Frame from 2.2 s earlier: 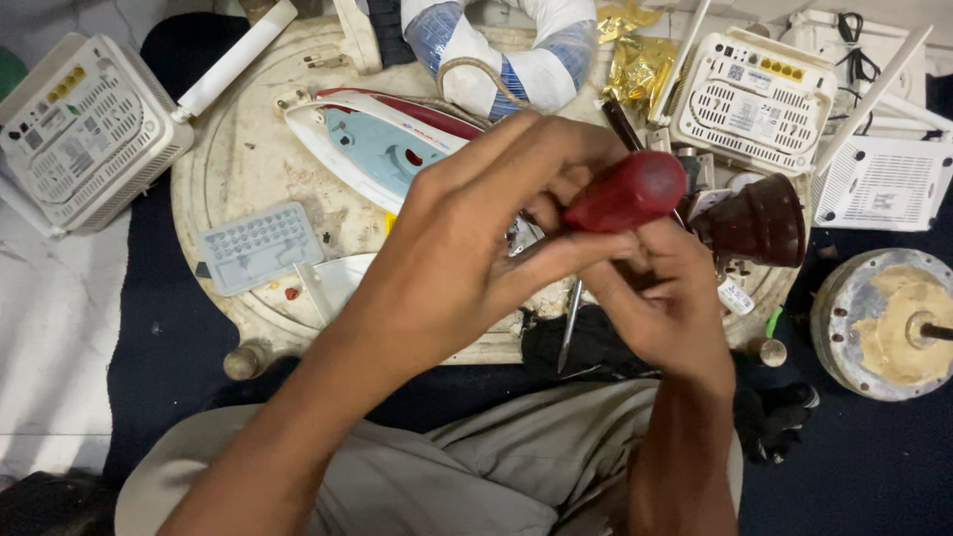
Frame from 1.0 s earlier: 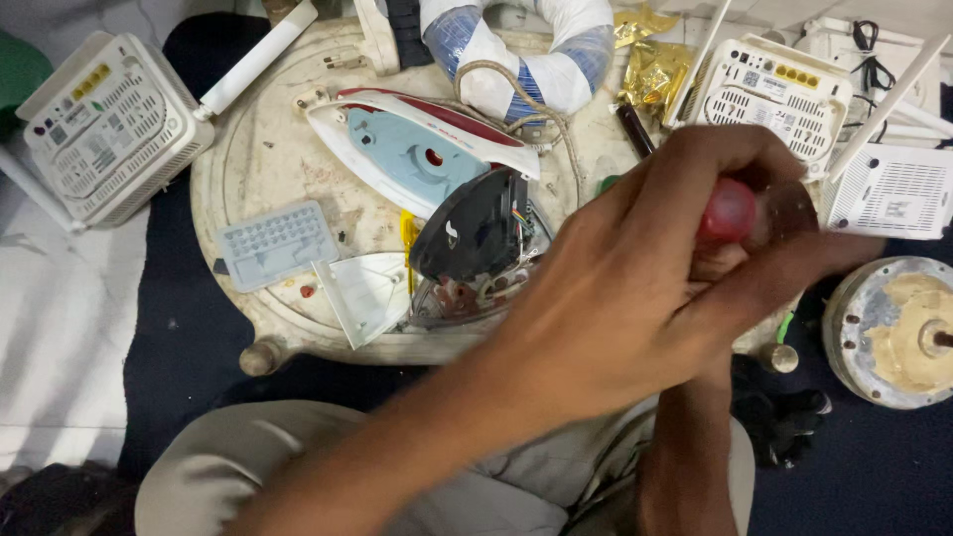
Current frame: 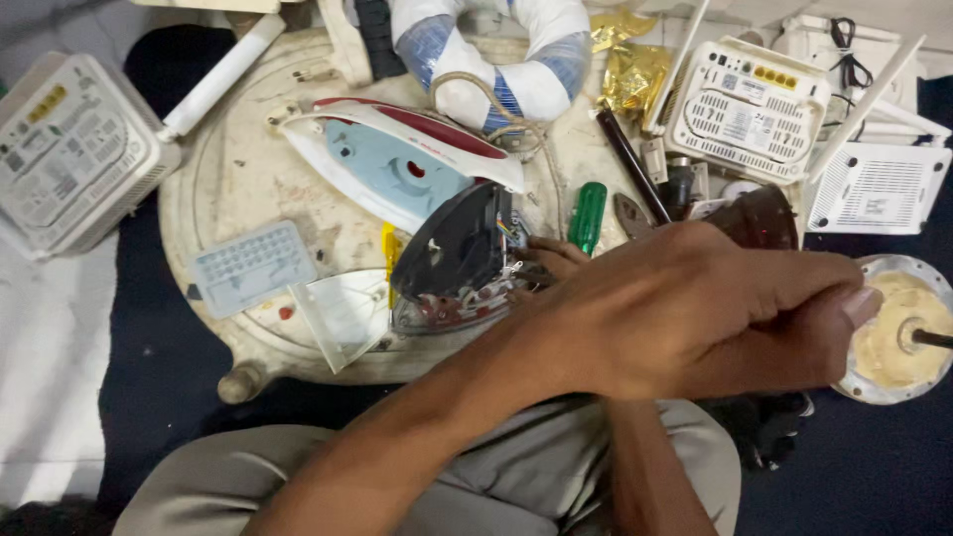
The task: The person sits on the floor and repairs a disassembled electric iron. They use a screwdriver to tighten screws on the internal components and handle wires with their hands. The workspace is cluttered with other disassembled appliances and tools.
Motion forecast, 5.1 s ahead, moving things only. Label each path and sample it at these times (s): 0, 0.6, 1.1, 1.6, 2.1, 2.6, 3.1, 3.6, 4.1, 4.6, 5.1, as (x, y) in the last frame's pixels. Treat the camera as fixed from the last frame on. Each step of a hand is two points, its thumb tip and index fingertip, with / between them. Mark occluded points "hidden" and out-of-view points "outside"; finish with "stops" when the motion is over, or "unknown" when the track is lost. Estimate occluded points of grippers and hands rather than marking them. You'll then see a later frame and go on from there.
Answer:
red-handled screwdriver: hidden (596, 254) (724, 212) (653, 277) (578, 301) (700, 261) (692, 158) (614, 162) (587, 170) stops
metal iron soleplate with wiring: (474, 295) (449, 319) (457, 319) (465, 318) (434, 330) (448, 328) (587, 355) (504, 304) (505, 289) (488, 305) (473, 314)
black plastic iron cover: (453, 244) (453, 244) (453, 244) (453, 244) (453, 244) (453, 244) (470, 257) (458, 252) stops
left hand: (847, 310)/(791, 345) (668, 234)/(642, 214) (831, 257)/(748, 288) (717, 207)/(656, 252) (639, 252)/(600, 236) (764, 305)/(716, 227) (542, 318)/(523, 251) (509, 330)/(513, 284) (515, 342)/(512, 291) (517, 329)/(517, 271) (541, 307)/(532, 271)
right hand: (527, 283)/(532, 241) (576, 255)/(569, 253) (536, 281)/(545, 237) (604, 274)/(611, 256) (538, 284)/(537, 259) (541, 279)/(551, 254) (590, 248)/(575, 222) (603, 244)/(586, 239) (579, 254)/(591, 218) (541, 273)/(542, 254) (548, 280)/(546, 260)

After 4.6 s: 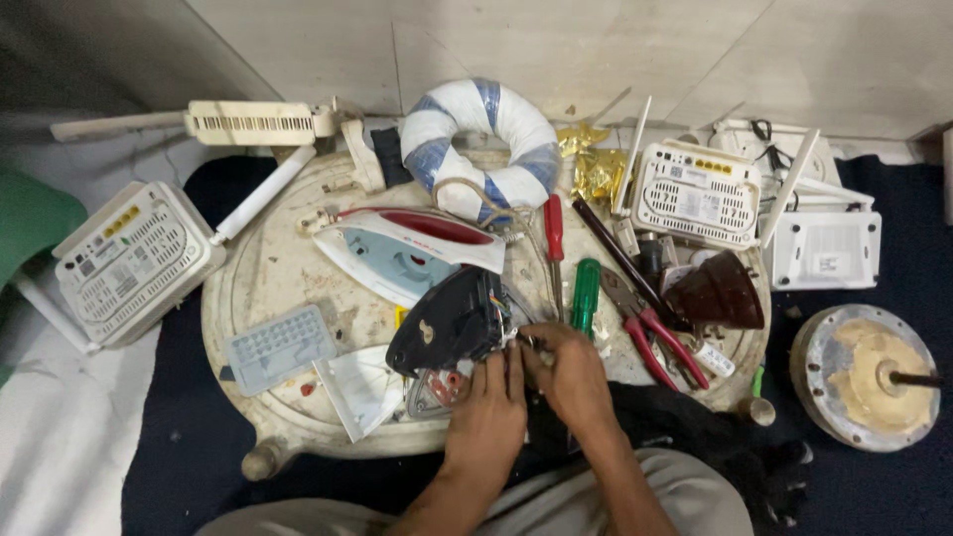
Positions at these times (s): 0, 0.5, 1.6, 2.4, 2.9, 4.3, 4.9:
left hand: (509, 398)/(506, 345) (527, 375)/(517, 342) (522, 384)/(517, 377) (534, 413)/(536, 369) (546, 418)/(524, 367) (548, 433)/(518, 372) (514, 408)/(502, 352)
right hand: (526, 344)/(525, 328) (533, 350)/(531, 333) (552, 362)/(549, 333) (544, 355)/(543, 343) (576, 338)/(567, 318) (541, 352)/(542, 339) (510, 339)/(519, 313)

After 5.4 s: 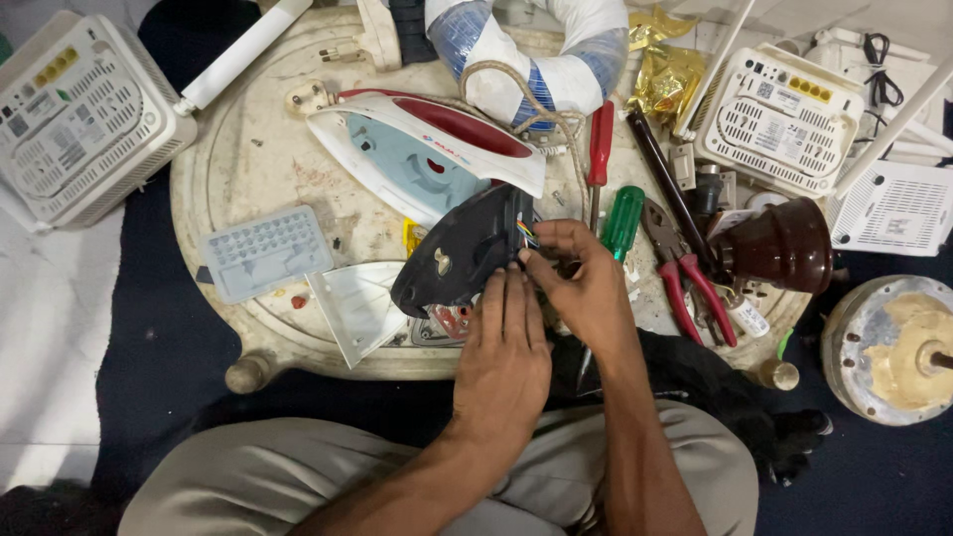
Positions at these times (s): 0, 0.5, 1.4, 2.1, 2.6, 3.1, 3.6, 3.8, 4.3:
metal iron soleplate with wiring: (479, 304) (480, 306) (497, 294) (495, 297) (488, 304) (532, 283) (531, 286) (533, 285) (530, 278)
black plastic iron cover: (465, 250) (465, 252) (467, 250) (467, 252) (473, 249) (464, 237) (433, 235) (429, 226) (415, 210)
white, red and blue iron body: (426, 153) (426, 153) (426, 153) (426, 153) (426, 153) (426, 153) (426, 153) (426, 153) (419, 128)
left hand: (532, 339)/(517, 279) (528, 338)/(516, 281) (525, 336)/(515, 284) (521, 330)/(514, 287) (550, 327)/(554, 280) (522, 283)/(521, 246) (522, 275)/(526, 254) (520, 263)/(531, 229) (509, 258)/(520, 221)
right hand: (525, 256)/(538, 230) (523, 261)/(536, 250) (578, 240)/(570, 237) (545, 262)/(548, 252) (549, 253)/(542, 230) (567, 260)/(565, 228) (586, 253)/(598, 209) (590, 254)/(602, 212) (544, 298)/(550, 258)

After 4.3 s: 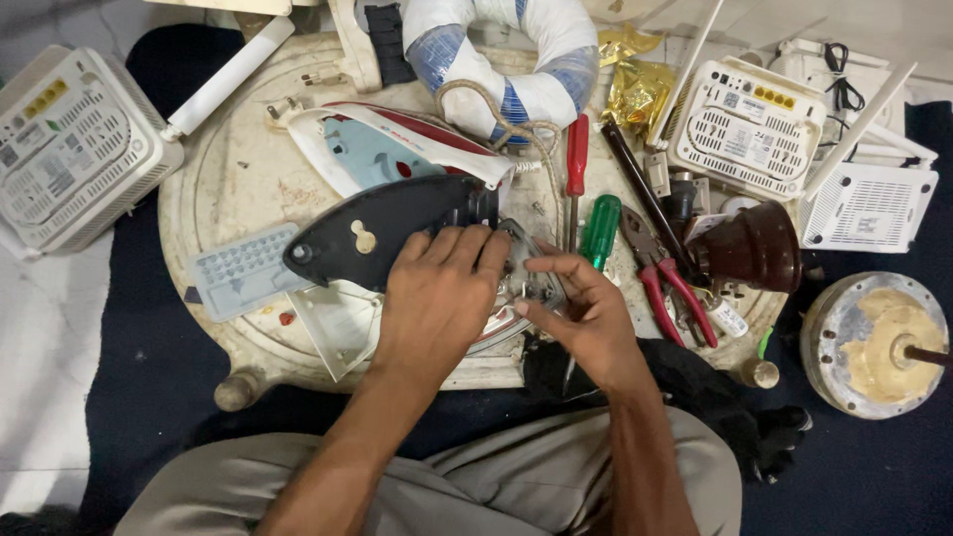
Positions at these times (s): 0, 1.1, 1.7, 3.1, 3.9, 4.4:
left hand: (486, 273)/(495, 238) (479, 278)/(488, 249) (487, 279)/(489, 261) (482, 288)/(488, 267) stops
right hand: (523, 311)/(528, 272) (502, 305)/(507, 277) (496, 282)/(502, 266) (497, 278)/(506, 265) (496, 283)/(503, 264) (493, 295)/(498, 264)

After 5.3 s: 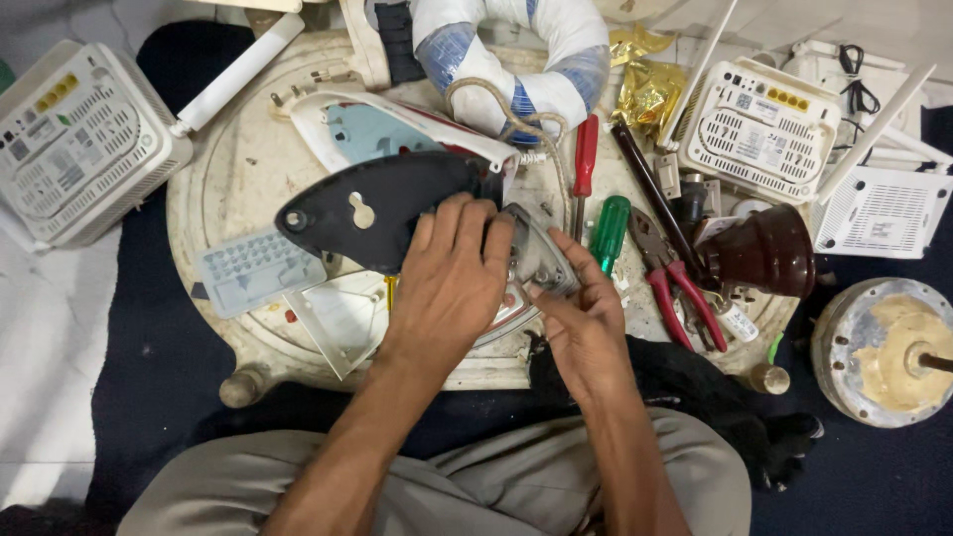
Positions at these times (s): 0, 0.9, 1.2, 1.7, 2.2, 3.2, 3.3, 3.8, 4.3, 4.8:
metal iron soleplate with wiring: (524, 277) (554, 228) (551, 221) (543, 217) (535, 214) (538, 218) (543, 216) (542, 222) (551, 217) (555, 220)
black plastic iron cover: (392, 208) (367, 206) (369, 202) (367, 206) (368, 202) (411, 279) (411, 279) (411, 279) (373, 230) (382, 239)
white, red and blue iron body: (396, 134) (404, 138) (406, 137) (402, 140) (391, 136) (390, 174) (390, 174) (390, 174) (378, 146) (390, 150)
left hand: (499, 265)/(502, 216) (521, 244)/(520, 216) (522, 240)/(517, 217) (520, 242)/(514, 219) (498, 256)/(513, 226) (475, 361)/(474, 338) (475, 360)/(473, 338) (519, 363)/(515, 341) (477, 244)/(476, 211) (471, 238)/(472, 217)
right hand: (537, 292)/(552, 236) (554, 267)/(582, 206) (551, 255)/(581, 194) (549, 256)/(565, 186) (543, 252)/(555, 183) (546, 235)/(554, 176) (548, 238)/(556, 178) (557, 240)/(573, 184) (577, 232)/(616, 178) (581, 233)/(572, 207)

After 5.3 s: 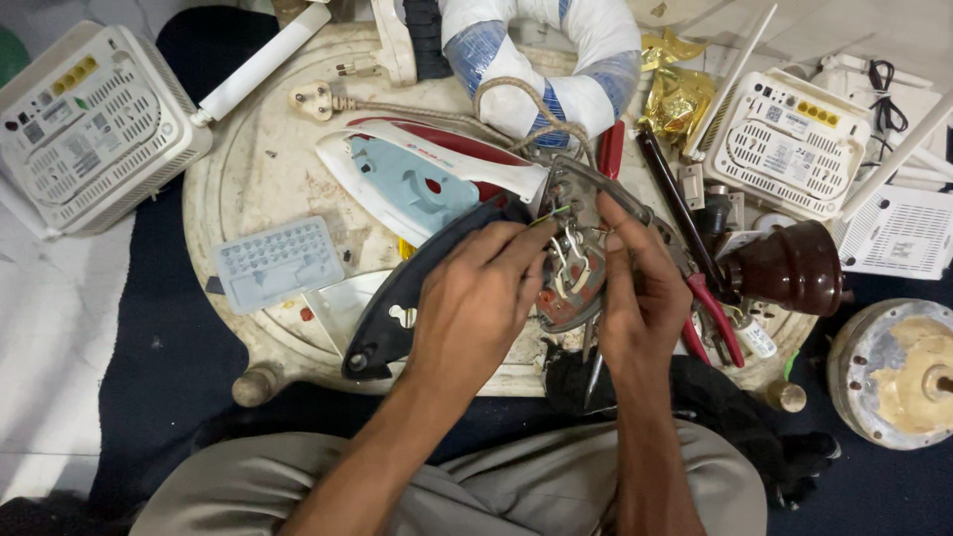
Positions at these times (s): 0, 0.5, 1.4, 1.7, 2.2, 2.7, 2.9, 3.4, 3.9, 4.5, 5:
black plastic iron cover: (427, 292) (400, 272) (408, 277) (410, 277) (416, 286) (416, 293) (416, 294) (420, 296) (417, 297) stops
left hand: (537, 260)/(546, 222) (511, 226)/(517, 206) (510, 229)/(521, 208) (512, 220)/(518, 197) (529, 225)/(534, 206) (533, 231)/(544, 213) (534, 233)/(547, 215) (537, 230)/(552, 213) (540, 233)/(552, 216) (541, 238)/(552, 212) (543, 242)/(553, 210)
right hand: (612, 237)/(609, 199) (603, 248)/(595, 218) (584, 241)/(592, 218) (594, 236)/(606, 217) (601, 242)/(610, 227) (586, 248)/(593, 232) (575, 249)/(584, 232) (562, 251)/(574, 240) stops

